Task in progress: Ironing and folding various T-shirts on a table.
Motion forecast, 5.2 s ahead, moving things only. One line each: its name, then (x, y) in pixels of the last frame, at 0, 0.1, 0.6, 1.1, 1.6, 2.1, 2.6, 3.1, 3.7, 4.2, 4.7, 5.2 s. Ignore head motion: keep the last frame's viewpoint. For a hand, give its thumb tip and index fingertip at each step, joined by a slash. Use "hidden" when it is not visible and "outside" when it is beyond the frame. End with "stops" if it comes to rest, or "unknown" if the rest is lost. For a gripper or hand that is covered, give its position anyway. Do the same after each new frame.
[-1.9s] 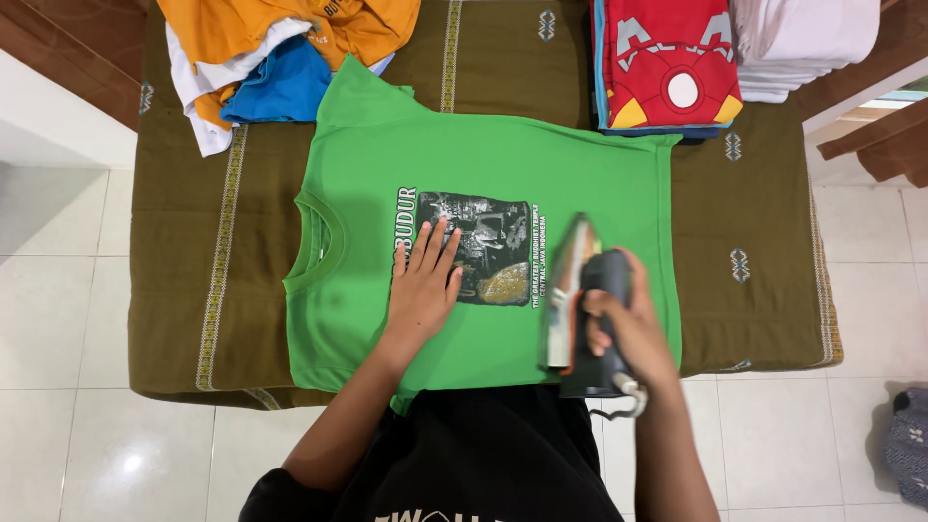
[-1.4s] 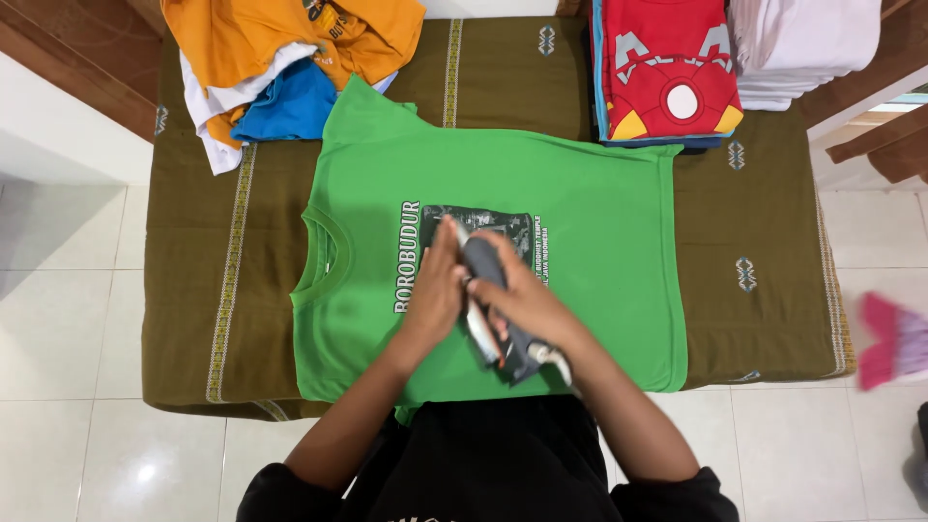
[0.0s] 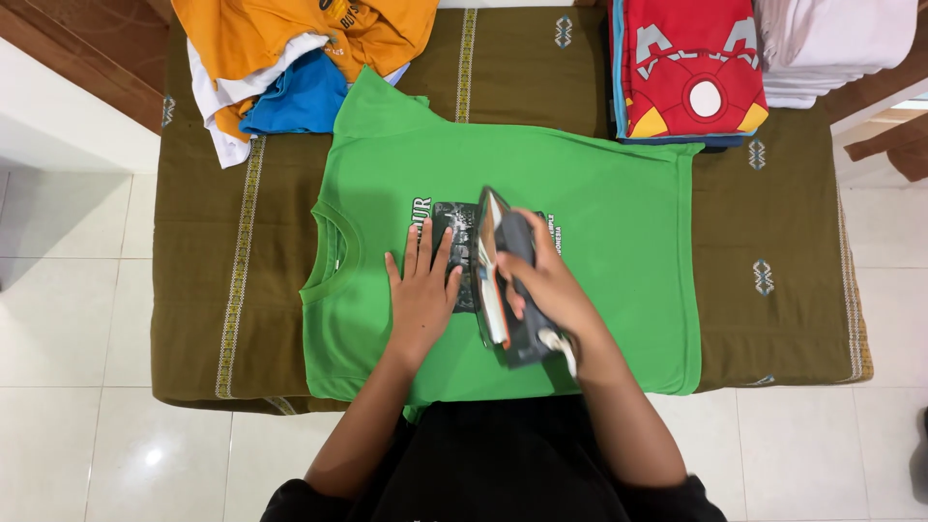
dark gray clothes iron: (509, 283) (507, 278) (495, 290) (499, 369) (665, 324) (517, 322) (625, 257) (563, 251) (481, 255) (655, 278) (529, 322) (436, 344)
left hand: (456, 268)/(447, 230) (452, 266)/(447, 229) (449, 263)/(447, 228) (477, 288)/(491, 251) (512, 311)/(508, 264) (485, 293)/(479, 250) (493, 300)/(483, 256) (459, 282)/(445, 244) (458, 247)/(443, 207) (469, 257)/(457, 214) (435, 257)/(436, 218) (405, 229)/(415, 200)
right hand: (500, 263)/(510, 215) (494, 256)/(506, 209) (480, 272)/(491, 220) (485, 355)/(497, 297) (678, 297)/(702, 256) (509, 304)/(515, 247) (635, 223)/(660, 182) (560, 224)/(572, 175) (466, 231)/(473, 181) (675, 236)/(699, 208) (519, 307)/(527, 255) (416, 325)/(415, 269)

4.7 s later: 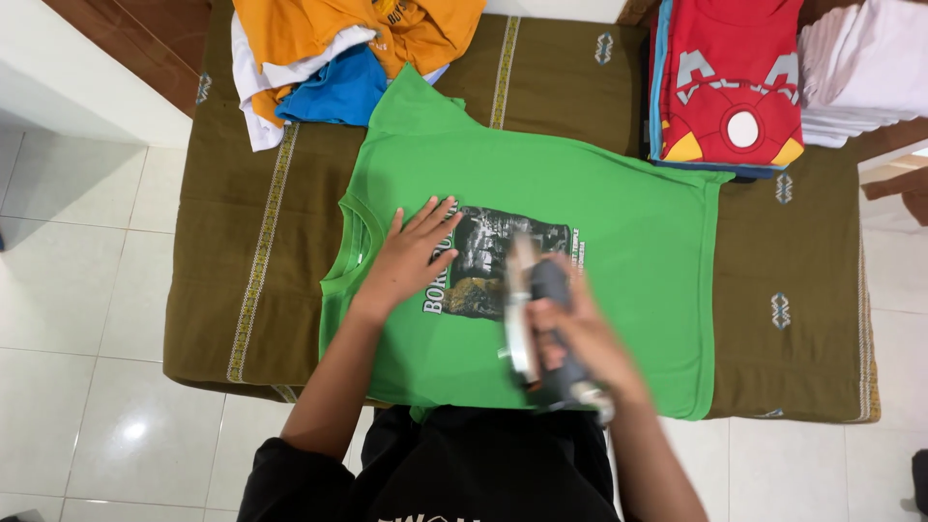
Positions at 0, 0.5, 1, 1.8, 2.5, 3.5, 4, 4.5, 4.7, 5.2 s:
dark gray clothes iron: (545, 326) (454, 337) (477, 338) (643, 290) (481, 307) (587, 291) (449, 235) (443, 309) (439, 351) (573, 251)
left hand: (456, 254)/(461, 216) (432, 223)/(444, 196) (434, 235)/(438, 203) (462, 253)/(463, 216) (447, 236)/(462, 209) (468, 251)/(464, 210) (406, 208)/(404, 181) (393, 205)/(406, 182) (409, 214)/(427, 194) (456, 244)/(455, 204)
right hand: (537, 310)/(549, 260) (437, 317)/(440, 263) (460, 318)/(472, 267) (663, 248)/(688, 219) (460, 280)/(464, 227) (595, 254)/(612, 214) (428, 197)/(434, 152) (421, 283)/(426, 235) (422, 341)/(422, 287) (578, 218)/(602, 181)

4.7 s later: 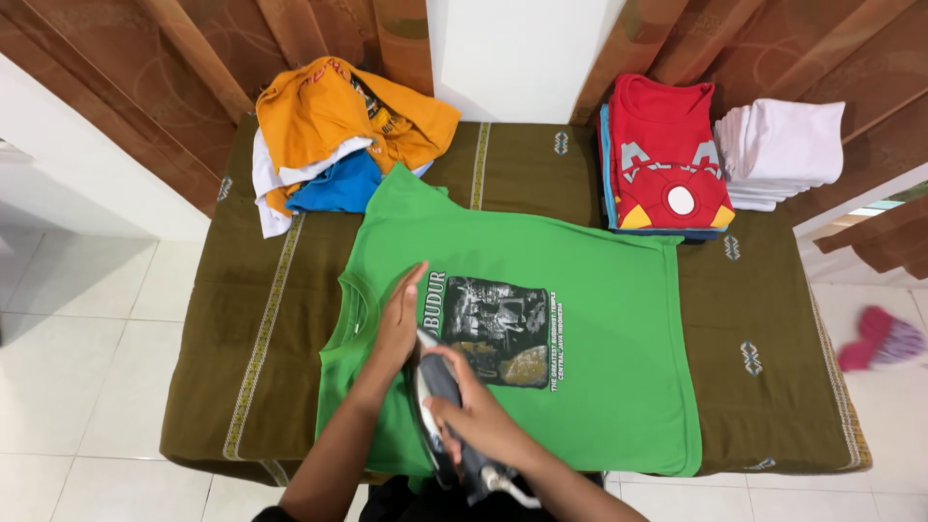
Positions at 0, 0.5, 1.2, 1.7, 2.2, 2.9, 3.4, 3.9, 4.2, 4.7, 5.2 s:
dark gray clothes iron: (445, 413) (563, 310) (553, 395) (534, 364) (640, 391) (482, 350) (480, 349) (532, 338) (635, 340) (525, 388) (595, 399)
left hand: (411, 284)/(426, 265) (454, 310)/(452, 273) (457, 312)/(453, 274) (475, 332)/(474, 291) (459, 330)/(464, 292) (437, 314)/(437, 277) (435, 315)/(437, 278) (468, 324)/(463, 284) stops
right hand: (429, 404)/(426, 351) (564, 279)/(581, 246) (548, 376)/(555, 328) (530, 341)/(542, 297) (653, 363)/(660, 326) (467, 328)/(470, 286) (465, 326)/(468, 285) (528, 311)/(536, 269) (648, 300)/(664, 271) (517, 372)/(520, 323) (602, 372)/(620, 334)

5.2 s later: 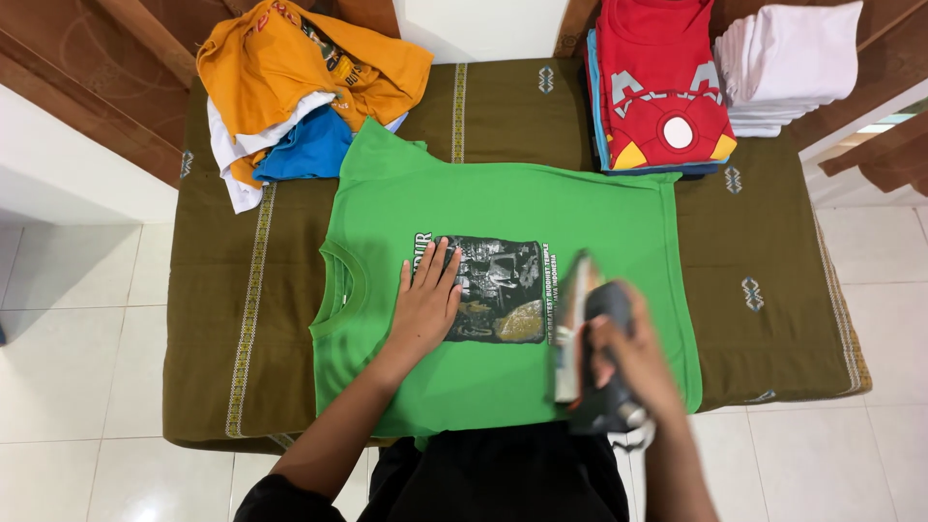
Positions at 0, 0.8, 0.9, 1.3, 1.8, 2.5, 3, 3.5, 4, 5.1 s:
dark gray clothes iron: (594, 349) (487, 349) (480, 369) (573, 349) (592, 321) (405, 392) (468, 342) (455, 231) (422, 223) (555, 237)
left hand: (458, 288)/(457, 250) (443, 281)/(434, 244) (444, 284)/(435, 245) (485, 329)/(475, 283) (450, 308)/(444, 268) (349, 259)/(372, 251) (404, 305)/(387, 266) (431, 323)/(413, 283) (430, 324)/(411, 284) (415, 231)/(400, 199)
right hand: (600, 322)/(617, 282) (473, 334)/(478, 283) (469, 358)/(474, 304) (572, 328)/(587, 284) (597, 292)/(606, 251) (384, 403)/(348, 362) (449, 339)/(423, 292) (441, 215)/(426, 174) (406, 210)/(386, 172) (540, 211)/(549, 168)

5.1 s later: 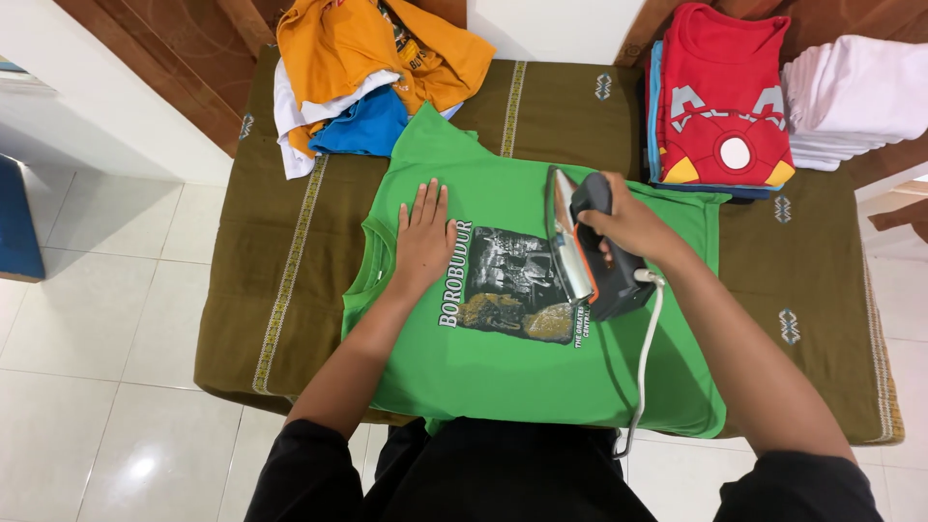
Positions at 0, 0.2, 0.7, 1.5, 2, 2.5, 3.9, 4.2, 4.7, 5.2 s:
dark gray clothes iron: (592, 248) (553, 272) (558, 254) (661, 324) (519, 296) (521, 361) (536, 297) (650, 294) (642, 360) (498, 301)
left hand: (452, 223)/(442, 188) (453, 216)/(445, 187) (500, 235)/(497, 198) (502, 242)/(499, 205) (474, 238)/(483, 213) (500, 295)/(503, 260) (507, 309)/(493, 259) (513, 317)/(500, 265) (511, 313)/(499, 267) (452, 289)/(447, 253)
right hand: (581, 219)/(596, 178) (540, 250)/(541, 209) (551, 226)/(558, 186) (667, 290)/(683, 255) (504, 273)/(510, 232) (503, 347)/(516, 299) (526, 273)/(532, 231) (658, 258)/(680, 224) (647, 332)/(661, 290) (480, 276)/(483, 238)

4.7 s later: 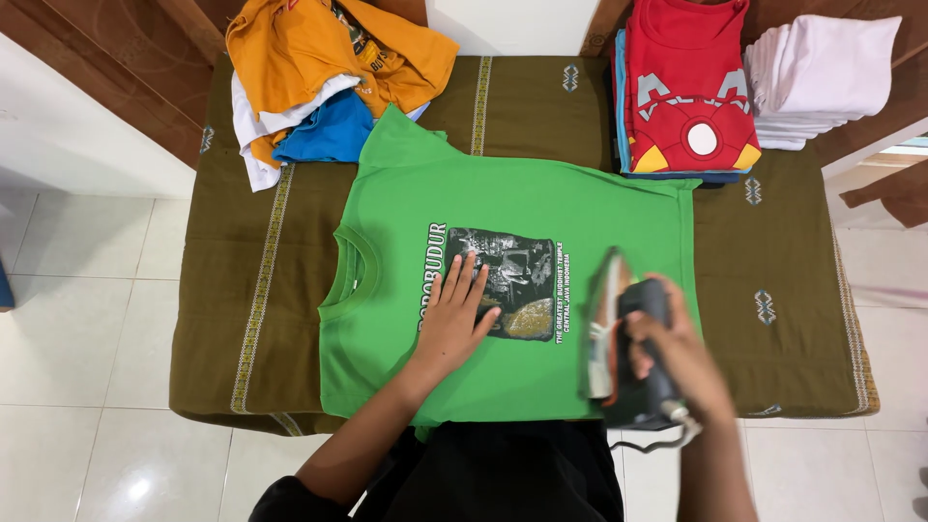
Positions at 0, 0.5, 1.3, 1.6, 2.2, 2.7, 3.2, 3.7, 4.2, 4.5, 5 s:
dark gray clothes iron: (629, 348) (482, 301) (587, 363) (651, 346) (448, 362) (440, 352) (519, 363) (660, 335) (489, 354) (520, 311) (661, 314)
left hand: (498, 311)/(482, 266) (436, 291)/(429, 256) (493, 325)/(489, 280) (492, 328)/(489, 284) (411, 294)/(411, 262) (403, 288)/(402, 258) (474, 341)/(472, 295) (495, 354)/(495, 310) (452, 287)/(447, 251) (485, 305)/(475, 261) (491, 314)/(483, 270)
right hand: (632, 320)/(644, 277) (461, 278)/(463, 238) (587, 342)/(605, 299) (665, 317)/(683, 281) (429, 355)/(427, 304) (416, 346)/(414, 296) (508, 349)/(515, 299) (677, 304)/(694, 266) (474, 345)/(466, 290) (505, 293)/(508, 246) (669, 285)/(683, 247)

